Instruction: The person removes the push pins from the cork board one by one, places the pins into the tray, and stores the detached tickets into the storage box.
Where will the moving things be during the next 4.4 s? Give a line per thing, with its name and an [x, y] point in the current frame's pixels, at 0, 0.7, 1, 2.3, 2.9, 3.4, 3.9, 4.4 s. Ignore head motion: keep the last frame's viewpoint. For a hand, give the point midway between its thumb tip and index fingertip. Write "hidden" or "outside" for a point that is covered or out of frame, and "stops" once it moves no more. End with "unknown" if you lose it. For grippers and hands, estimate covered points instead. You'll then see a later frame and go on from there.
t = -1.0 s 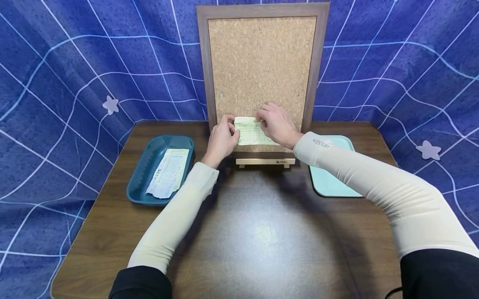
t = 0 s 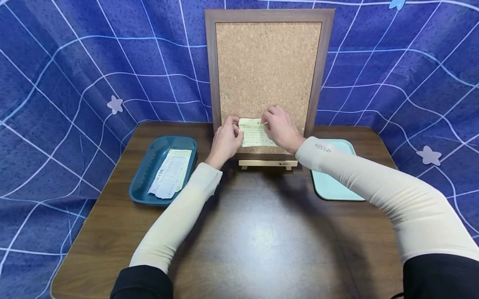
pale green paper ticket: [264, 133] [264, 132] [263, 132] [248, 130] [230, 128] [208, 131] [183, 142] [161, 158]
small push pin: [263, 123] hidden hidden [277, 125] hidden hidden [315, 146] [322, 158]
left hand: [235, 126] [234, 126] [234, 125] [216, 124] [196, 122] [173, 127] [148, 139] [125, 157]
right hand: [260, 124] [260, 126] [260, 126] [276, 128] [289, 129] [302, 137] [312, 145] [317, 158]

